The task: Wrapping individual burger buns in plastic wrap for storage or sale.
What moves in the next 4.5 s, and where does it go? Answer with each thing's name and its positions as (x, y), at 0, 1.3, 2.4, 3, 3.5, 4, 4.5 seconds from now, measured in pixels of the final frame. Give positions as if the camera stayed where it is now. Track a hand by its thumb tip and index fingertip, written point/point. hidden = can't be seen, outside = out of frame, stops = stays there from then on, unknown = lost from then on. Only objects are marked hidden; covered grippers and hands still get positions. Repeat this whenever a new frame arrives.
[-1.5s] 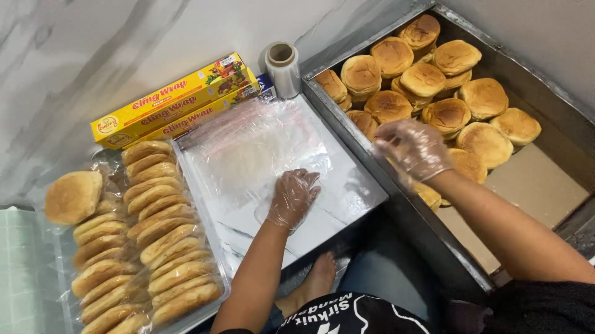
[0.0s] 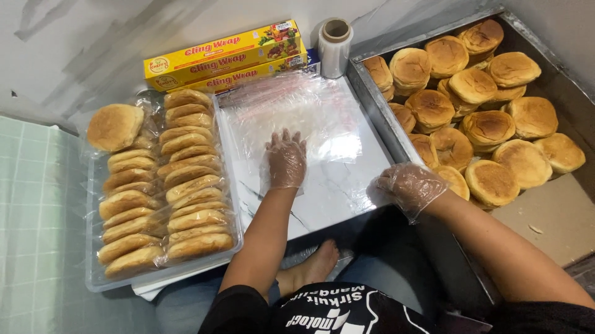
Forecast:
clear plastic bag: (297, 137) (305, 135) (356, 162) (365, 177) (359, 194) (352, 202) (352, 202)
left hand: (305, 142)/(298, 133) (293, 131)/(295, 129) (334, 149)/(324, 122) (345, 159)/(346, 154) (352, 169)/(358, 167) (353, 169)/(363, 170) (355, 164)/(364, 175)
right hand: (384, 192)/(381, 187) (383, 193)/(384, 189) (386, 171)/(380, 145) (389, 162)/(423, 122) (371, 186)/(369, 175) (369, 190)/(366, 170) (362, 191)/(360, 167)

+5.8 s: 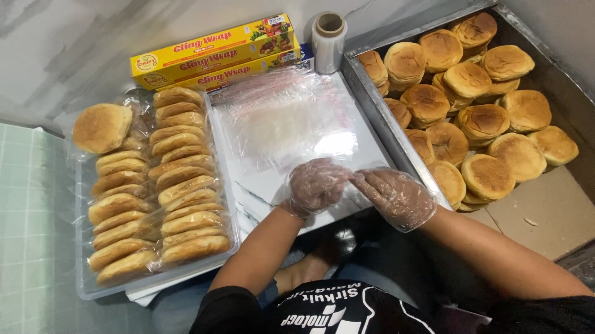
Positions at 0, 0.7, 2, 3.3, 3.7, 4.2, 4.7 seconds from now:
golden burger bun: (446, 183) (446, 183) (446, 183) (446, 183) (450, 180) (454, 179) (422, 140)
clear plastic bag: (342, 206) (344, 197) (325, 165) (314, 163) (312, 160) (309, 161) (307, 161)
left hand: (342, 186)/(347, 178) (373, 191)/(373, 178) (342, 154)/(346, 145) (326, 146)/(336, 137) (325, 144)/(334, 136) (322, 144)/(330, 136) (320, 142)/(329, 131)
right hand: (370, 193)/(352, 178) (364, 176)/(362, 162) (330, 182)/(322, 153) (455, 150)/(458, 133) (440, 187)/(443, 154) (448, 186)/(450, 171) (425, 137)/(420, 116)

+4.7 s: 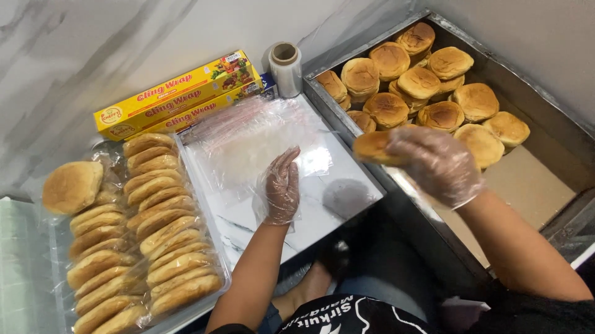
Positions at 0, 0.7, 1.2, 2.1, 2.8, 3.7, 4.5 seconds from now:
golden burger bun: (381, 148) (323, 157) (316, 157) (317, 164) (305, 166) (312, 171) (310, 170)
clear plastic bag: (284, 184) (285, 183) (305, 180) (315, 171) (312, 168) (320, 171) (319, 169)
left hand: (293, 164)/(300, 152) (299, 172)/(306, 156) (317, 184)/(325, 166) (260, 155)/(295, 146) (293, 160)/(289, 141) (314, 170)/(309, 155) (321, 184)/(297, 147)
right hand: (387, 143)/(378, 126) (347, 178)/(332, 170) (333, 169)/(326, 158) (335, 159)/(330, 157) (328, 152)/(331, 142) (334, 160)/(331, 137) (338, 156)/(326, 149)

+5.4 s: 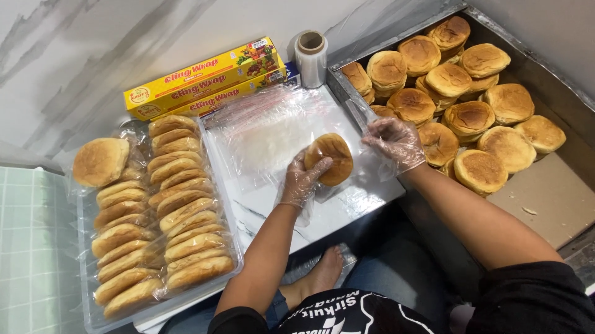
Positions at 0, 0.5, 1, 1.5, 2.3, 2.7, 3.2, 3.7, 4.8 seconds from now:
golden burger bun: (329, 159) (330, 169) (320, 162) (321, 159) (336, 162) (338, 157) (335, 147) (339, 155) (336, 162)
clear plastic bag: (337, 158) (340, 165) (324, 162) (329, 160) (336, 158) (337, 153) (335, 147) (339, 156) (336, 164)
left hand: (336, 159)/(322, 145) (345, 168)/(331, 146) (331, 158)/(313, 146) (326, 155)/(319, 150) (303, 148)/(305, 144) (303, 149)/(302, 145) (312, 156)/(308, 153) (309, 151)/(317, 164) (313, 162)/(312, 170)
right hand: (360, 143)/(369, 129) (353, 160)/(353, 142) (416, 109)/(372, 113) (349, 154)/(340, 147) (356, 140)/(347, 137) (360, 139)/(362, 138) (357, 141)/(359, 140) (360, 139)/(363, 140) (353, 181)/(331, 161)

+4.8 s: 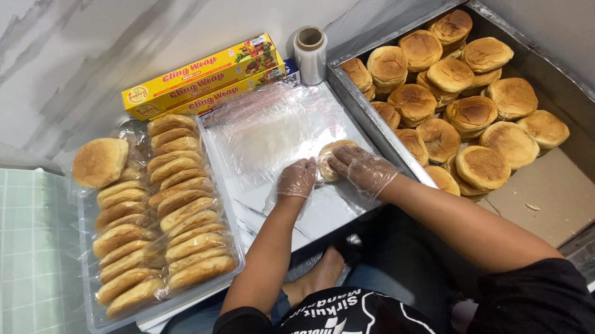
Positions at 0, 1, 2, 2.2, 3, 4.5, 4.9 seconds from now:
golden burger bun: (337, 160) (335, 156) (353, 188) (353, 191) (346, 175) (321, 147) (305, 141)
clear plastic bag: (337, 161) (335, 156) (353, 186) (353, 188) (346, 175) (321, 147) (305, 141)
left hand: (313, 159)/(312, 167) (345, 166)/(335, 152) (361, 197)/(353, 188) (355, 199)/(352, 189) (353, 180)/(346, 177) (331, 158)/(319, 144) (315, 147)/(305, 138)
right hand: (354, 178)/(332, 159) (342, 167)/(330, 150) (374, 119)/(358, 116) (352, 165)/(347, 133) (378, 115)/(382, 100) (346, 170)/(341, 133) (350, 167)/(339, 137)

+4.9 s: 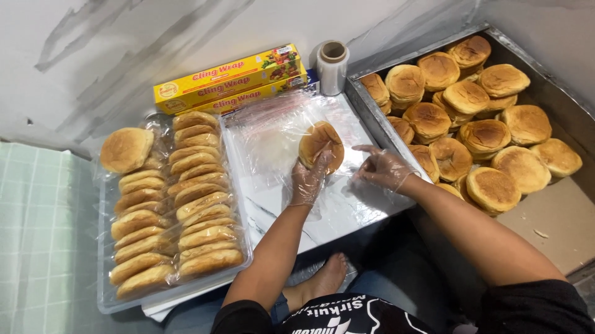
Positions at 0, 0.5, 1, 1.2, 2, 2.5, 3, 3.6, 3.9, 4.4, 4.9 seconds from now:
golden burger bun: (322, 148) (313, 152) (137, 172) (113, 150) (126, 151) (137, 146) (130, 149) stops
clear plastic bag: (322, 148) (313, 152) (134, 172) (114, 151) (126, 151) (137, 146) (130, 149) stops
left hand: (331, 154)/(322, 145) (312, 154)/(312, 150) (135, 169)/(144, 170) (116, 147)/(124, 148) (108, 166)/(60, 190) (118, 168)/(124, 139) (229, 162)/(219, 130) (282, 189)/(272, 181) (289, 176)/(281, 162) (288, 181)/(276, 174) (289, 150)/(289, 142)
right hand: (362, 177)/(354, 147) (365, 156)/(365, 134) (364, 158)/(363, 136) (362, 157)/(361, 136) (365, 158)/(364, 137) (367, 160)/(365, 141) (365, 160)/(363, 141) (366, 159)/(364, 142) (364, 160)/(363, 145) (364, 161)/(362, 148) (398, 122)/(356, 145)

